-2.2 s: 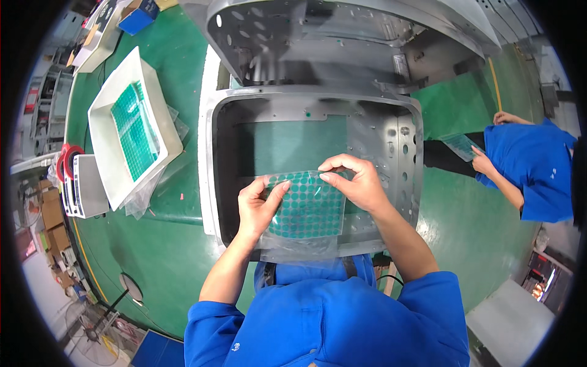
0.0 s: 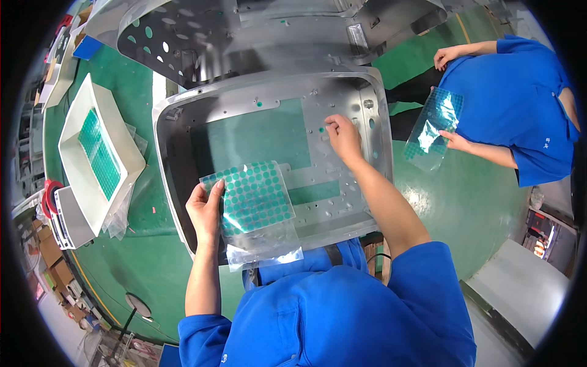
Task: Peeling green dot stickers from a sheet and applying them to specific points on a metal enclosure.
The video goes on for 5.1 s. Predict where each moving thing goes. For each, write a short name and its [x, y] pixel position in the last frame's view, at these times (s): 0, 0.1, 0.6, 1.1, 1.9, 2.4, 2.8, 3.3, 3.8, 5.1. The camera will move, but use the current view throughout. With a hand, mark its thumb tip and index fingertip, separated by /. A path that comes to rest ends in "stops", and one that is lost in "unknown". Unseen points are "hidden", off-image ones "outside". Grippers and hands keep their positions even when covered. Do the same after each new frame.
sheet of green dot stickers in clear sleeve: [254, 207] [253, 208] [251, 199] [278, 272] [257, 237] [236, 234] [229, 221] [236, 221] [241, 219] [246, 263]
left hand: [220, 182]/[220, 186] [218, 182]/[218, 187] [217, 177]/[216, 181] [248, 251]/[244, 250] [232, 218]/[227, 218] [209, 228]/[203, 232] [200, 218]/[195, 218] [206, 217]/[203, 207] [206, 213]/[203, 205] [222, 241]/[215, 239]
right hand: [327, 130]/[328, 118] [326, 142]/[324, 127] [326, 151]/[325, 136] [316, 267]/[326, 233] [337, 217]/[345, 203] [345, 194]/[346, 191] [344, 188]/[346, 186] [343, 191]/[344, 189] [344, 192]/[345, 191] [267, 231]/[264, 225]

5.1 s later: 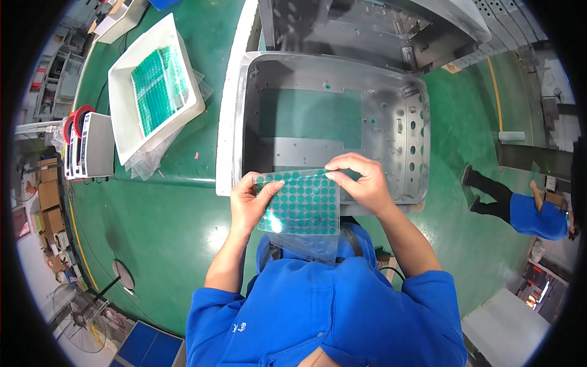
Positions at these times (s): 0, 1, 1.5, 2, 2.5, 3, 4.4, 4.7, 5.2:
sheet of green dot stickers in clear sleeve: [299, 209] [275, 208] [253, 214] [234, 220] [238, 219] [254, 218] [251, 220] [255, 220] [258, 221]
green dot sticker: [327, 171] [334, 147] [327, 148] stops
left hand: [278, 185]/[271, 183] [243, 191]/[237, 191] unknown
right hand: [332, 177]/[331, 169] [336, 147]/[336, 146] [331, 148]/[331, 148] [332, 147]/[332, 147] [330, 148]/[331, 147] [330, 141]/[332, 133] [340, 161]/[340, 161] stops

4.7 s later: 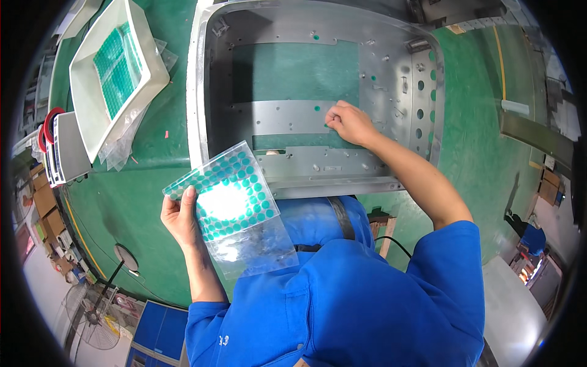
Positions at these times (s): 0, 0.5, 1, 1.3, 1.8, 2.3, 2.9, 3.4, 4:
sheet of green dot stickers in clear sleeve: [234, 206] [238, 206] [242, 210] [245, 213] [250, 229] [209, 226] [216, 226] [219, 226] [221, 226]
green dot sticker: hidden hidden hidden hidden [267, 174] [297, 151] stops
right hand: [332, 123]/[332, 123] [332, 122]/[332, 123] [329, 125]/[331, 117] [328, 112]/[333, 103] [269, 179]/[266, 174] [299, 147]/[299, 147] [297, 150]/[298, 149] [295, 151]/[298, 149] [297, 153]/[296, 144]

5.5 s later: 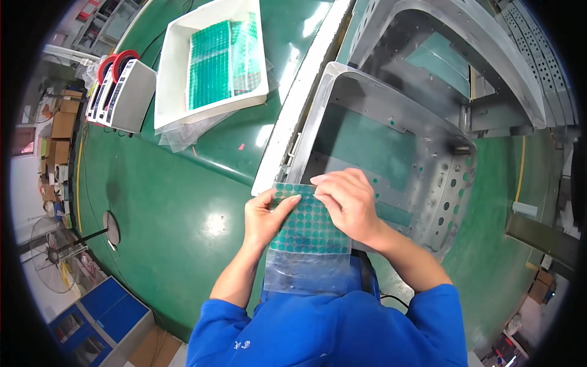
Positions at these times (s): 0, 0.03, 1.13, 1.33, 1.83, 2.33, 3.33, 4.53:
sheet of green dot stickers in clear sleeve: [310, 234] [310, 232] [285, 239] [286, 238] [287, 238] [289, 237] [270, 240] [264, 137]
gray metal enclosure: [381, 163] [381, 163] [381, 163] [381, 163] [381, 163] [381, 163] [381, 163] [421, 153]
left hand: [296, 199]/[294, 198] [296, 197]/[294, 196] [252, 225]/[247, 227] [253, 223]/[249, 224] [255, 222]/[250, 224] [256, 221]/[252, 223] [229, 219]/[226, 217] [263, 96]/[271, 81]
right hand: [324, 187]/[326, 184] [325, 183]/[327, 180] [329, 126]/[323, 124] [323, 125]/[322, 123] [321, 123]/[323, 123] [322, 124]/[325, 125] [331, 145]/[325, 131] [535, 208]/[527, 184]

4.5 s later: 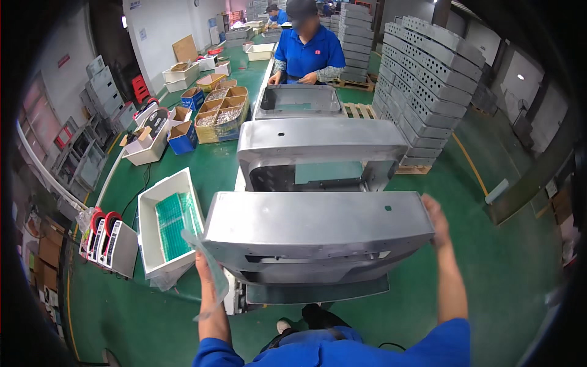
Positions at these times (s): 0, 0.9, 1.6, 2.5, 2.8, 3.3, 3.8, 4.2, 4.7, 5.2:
sheet of green dot stickers in clear sleeve: [209, 272] [262, 226] [305, 272] [296, 267] [294, 267] [292, 267] [296, 271] stops
gray metal enclosure: [318, 243] [314, 262] stops
green dot sticker: hidden hidden hidden hidden hidden [290, 242] [293, 217] stops
left hand: [200, 248]/[204, 238] [236, 229]/[237, 228] [295, 256]/[295, 255] [288, 250]/[286, 252] [285, 250]/[284, 253] [284, 251]/[281, 256] [283, 257]/[279, 265] [282, 257]/[280, 264] [282, 257]/[279, 264] [282, 256]/[282, 259]
right hand: [435, 206]/[417, 198] [389, 225]/[378, 233] [312, 251]/[311, 246] [299, 244]/[299, 239] [297, 244]/[297, 239] [297, 245]/[295, 242] [299, 218]/[299, 217] [298, 218]/[298, 218] [297, 219]/[297, 216] [291, 244]/[288, 239]

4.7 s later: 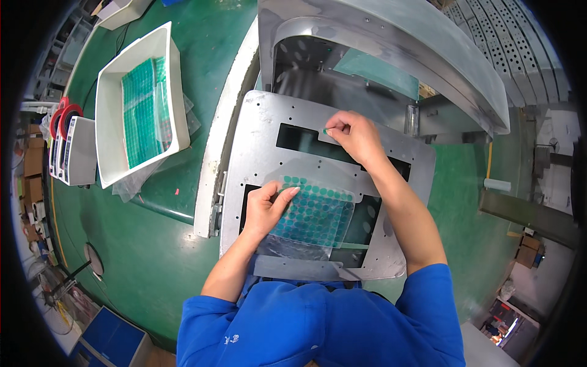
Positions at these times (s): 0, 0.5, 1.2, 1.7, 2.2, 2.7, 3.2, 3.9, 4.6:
sheet of green dot stickers in clear sleeve: [309, 218] [316, 226] [327, 246] [326, 232] [323, 231] [324, 234] [325, 236] [319, 236] [319, 236]
green dot sticker: hidden hidden [334, 210] [358, 176] [351, 173] stops
left hand: [295, 191]/[287, 197] [298, 199]/[297, 200] [326, 214]/[324, 215] [318, 201]/[313, 208] [314, 201]/[310, 208] unknown
right hand: [330, 132]/[332, 128] [319, 188]/[316, 176] [340, 212]/[343, 209] [362, 177]/[362, 177] [358, 173]/[359, 173] [357, 173]/[360, 174] [347, 180]/[349, 174] [352, 195]/[354, 194] [347, 189]/[349, 188]

